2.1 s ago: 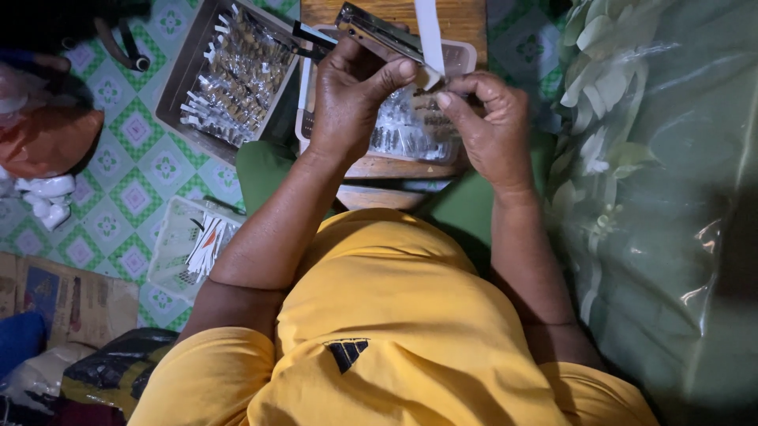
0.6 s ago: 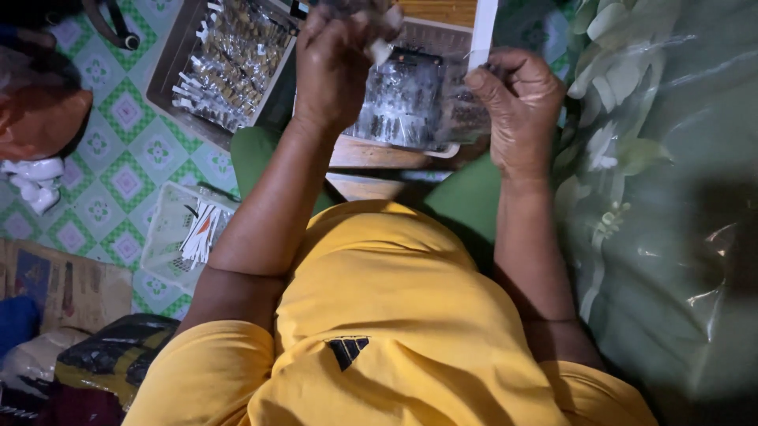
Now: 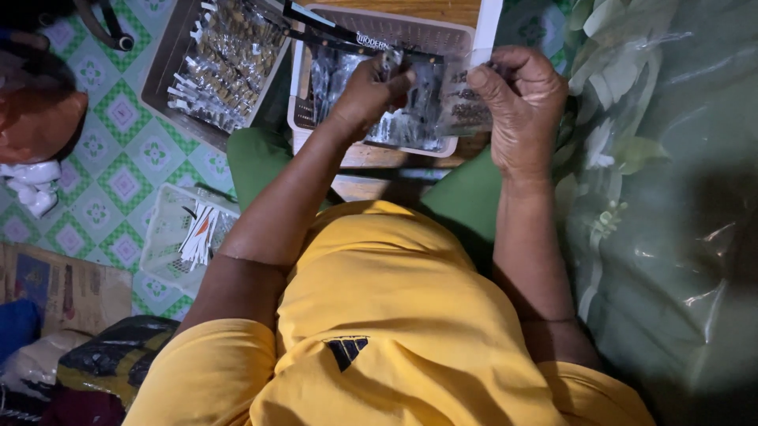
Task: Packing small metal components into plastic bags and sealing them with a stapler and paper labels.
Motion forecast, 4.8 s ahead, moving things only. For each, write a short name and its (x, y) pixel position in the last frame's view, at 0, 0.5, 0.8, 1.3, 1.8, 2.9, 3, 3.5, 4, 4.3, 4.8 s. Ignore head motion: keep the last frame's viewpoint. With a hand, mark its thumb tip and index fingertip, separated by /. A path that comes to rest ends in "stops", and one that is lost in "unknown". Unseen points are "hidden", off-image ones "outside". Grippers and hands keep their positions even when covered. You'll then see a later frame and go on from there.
metal stapler with purple top: (390, 66) (372, 13) (379, 7) (387, 15) (394, 25) (399, 37) (401, 33) (391, 53) (440, 99) (439, 99) (402, 80)
white paper strip with attached packets: (480, 62) (464, 64) (458, 66) (441, 63) (434, 58) (430, 57) (433, 55) (527, 54) (539, 49) stops
left hand: (414, 76)/(412, 73) outside (372, 19)/(385, 17) (405, 50)/(399, 17) (422, 62)/(410, 29) (431, 64)/(412, 49) (436, 63)/(418, 43) (408, 65)/(408, 70) (451, 110)/(432, 112) (440, 119)/(428, 115) (414, 107)/(408, 87)
right hand: (470, 71)/(488, 62) (457, 78)/(472, 65) (450, 81)/(467, 69) (432, 91)/(455, 72) (424, 95)/(475, 59) (431, 94)/(450, 70) (433, 98)/(458, 45) (535, 47)/(551, 48) (547, 41)/(560, 38) (550, 39)/(561, 36) (543, 38)/(555, 38)

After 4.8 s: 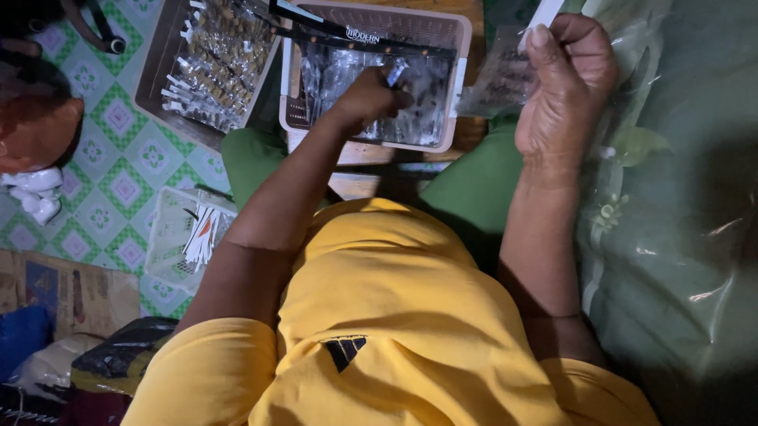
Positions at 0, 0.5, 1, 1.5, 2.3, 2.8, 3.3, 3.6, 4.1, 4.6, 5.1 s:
metal stapler with purple top: (394, 76) (369, 78) (368, 63) (380, 51) (370, 60) (381, 70) (373, 62) (330, 37) (389, 39) (394, 44) (393, 48)
white paper strip with attached packets: (529, 39) (518, 43) (519, 42) (485, 39) (456, 53) (450, 57) (458, 52) (455, 58) (446, 59) stops
small clear packet of dark pieces: hidden (395, 88) (406, 74) (433, 49) (418, 76) (423, 82) (424, 74) (415, 70) (445, 90) (444, 97) (439, 100)
left hand: (408, 103)/(401, 82) (383, 93)/(383, 85) (392, 76)/(384, 69) (417, 58)/(407, 50) (415, 76)/(408, 57) (425, 89)/(417, 73) (415, 80)/(407, 76) (388, 58)/(377, 60) (436, 62)/(427, 55) (438, 61)/(433, 62) (434, 62)/(423, 71)
right hand: (536, 29)/(549, 29) (521, 38)/(535, 36) (519, 37)/(571, 7) (457, 64)/(462, 37) (450, 85)/(446, 82) (435, 81)/(438, 84) (441, 75)/(440, 77) (453, 68)/(480, 27) (452, 65)/(458, 52) (464, 71)/(462, 53) (447, 76)/(450, 64)

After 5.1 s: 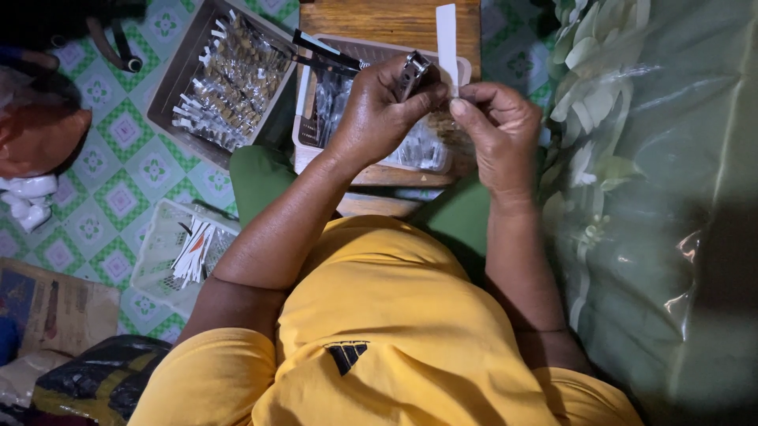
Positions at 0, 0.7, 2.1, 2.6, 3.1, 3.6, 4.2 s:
metal stapler with purple top: (411, 75) (355, 47) (394, 58) (388, 59) (393, 64) (395, 47) (433, 124)
white paper strip with attached packets: (452, 90) (454, 89) (424, 82) (418, 82) (425, 90) (461, 92) (558, 70)
small clear packet of dark pieces: (448, 122) (444, 113) (423, 120) (417, 120) (423, 127) (454, 124) hidden
left hand: (446, 89)/(436, 96) (352, 35)/(359, 8) (415, 93)/(414, 55) (414, 92)/(405, 74) (426, 100)/(414, 85) (409, 69)/(389, 56) (435, 133)/(419, 140)
right hand: (455, 102)/(458, 93) (459, 96)/(459, 91) (441, 106)/(441, 98) (435, 113)/(458, 84) (428, 115)/(442, 96) (452, 101)/(474, 72) (556, 71)/(571, 75)

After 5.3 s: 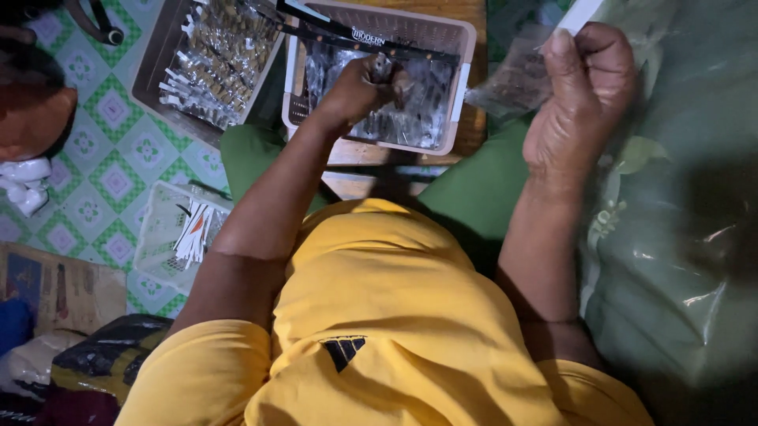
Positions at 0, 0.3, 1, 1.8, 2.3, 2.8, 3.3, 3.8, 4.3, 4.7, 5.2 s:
metal stapler with purple top: (380, 69) (359, 48) (411, 39) (415, 42) (353, 14) (336, 2) (366, 17) (386, 23) (382, 24) (390, 39) (396, 17)
white paper strip with attached packets: (557, 40) (534, 39) (454, 66) (453, 65) (461, 66) (454, 72) (437, 71) (434, 66) (432, 66) (435, 75) (470, 67)
small clear packet of dark pieces: hidden (386, 80) (432, 92) (434, 95) (443, 88) (435, 92) (426, 96) (420, 101) (416, 99) (418, 104) hidden
left hand: (395, 98)/(399, 74) (390, 64)/(384, 56) (462, 84)/(423, 55) (460, 79)/(442, 67) (350, 12)/outside (348, 36)/outside (388, 57)/outside (412, 58)/(399, 32) (412, 57)/(399, 28) (420, 70)/(406, 35) (410, 41)/outside
right hand: (561, 36)/(570, 42) (536, 43)/(544, 44) (459, 88)/(456, 84) (457, 86)/(454, 88) (467, 73)/(465, 66) (465, 78)/(464, 79) (452, 82)/(453, 81) (448, 87)/(455, 63) (435, 93)/(454, 59) (434, 94)/(441, 69) (459, 73)/(482, 39)

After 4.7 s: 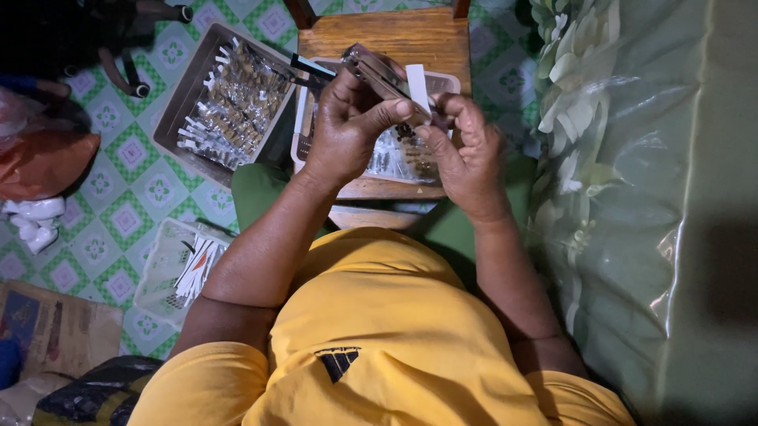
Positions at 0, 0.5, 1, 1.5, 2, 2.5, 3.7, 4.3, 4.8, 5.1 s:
metal stapler with purple top: (385, 80) (389, 64) (406, 119) (410, 134) (382, 130) (371, 97) (365, 90) (400, 99) (399, 74) (401, 80)
white paper strip with attached packets: (422, 109) (452, 105) (533, 85) (533, 88) (528, 89) (516, 86) (482, 91) (449, 99) (438, 109) (438, 113)
small clear packet of dark pieces: hidden hidden hidden hidden hidden (403, 110) (394, 102) (437, 108) (430, 129) (430, 135)
left hand: (409, 104)/(397, 78) (400, 81)/(388, 51) (418, 141)/(408, 132) (412, 153)/(409, 152) (396, 141)/(381, 117) (394, 113)/(387, 104) (395, 102)/(395, 105) (429, 115)/(425, 93) (432, 106)/(413, 78) (434, 114)/(420, 104)
right hand: (422, 124)/(427, 105) (443, 109)/(460, 82) (537, 81)/(547, 87) (537, 81)/(547, 87) (531, 84)/(541, 87) (517, 85)/(526, 85) (479, 93)/(491, 89) (443, 112)/(453, 104) (436, 130)/(444, 118) (434, 134)/(445, 125)

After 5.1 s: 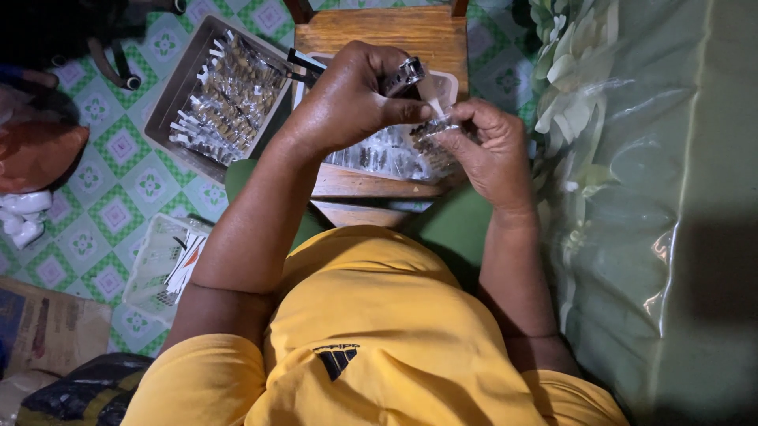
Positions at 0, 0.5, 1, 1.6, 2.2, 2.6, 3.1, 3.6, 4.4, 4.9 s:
metal stapler with purple top: (404, 78) (408, 79) (412, 83) (414, 76) (338, 33) (381, 47) (394, 55) (407, 59) (410, 64) (408, 66)
white paper strip with attached packets: (439, 112) (441, 113) (445, 115) (449, 113) (457, 107) (454, 107) (450, 104) (445, 101) (439, 102) (435, 99)
small clear packet of dark pieces: (431, 134) (430, 134) (429, 134) (432, 130) (445, 120) (444, 122) (441, 124) (437, 127) (429, 128) (424, 129)
left hand: (435, 113)/(422, 103) (437, 113)/(399, 104) (431, 110)/(394, 101) (442, 108)/(422, 103) (344, 42)/(353, 34) (399, 76)/(396, 42) (413, 84)/(405, 66) (430, 89)/(413, 78) (433, 99)/(425, 83) (432, 95)/(419, 77)
right hand: (435, 133)/(445, 125) (440, 132)/(444, 120) (436, 123)/(440, 124) (447, 118)/(447, 114) (462, 110)/(465, 107) (461, 110)/(466, 107) (455, 109)/(458, 112) (455, 113)/(453, 109) (450, 114)/(467, 104) (443, 128)/(456, 89)

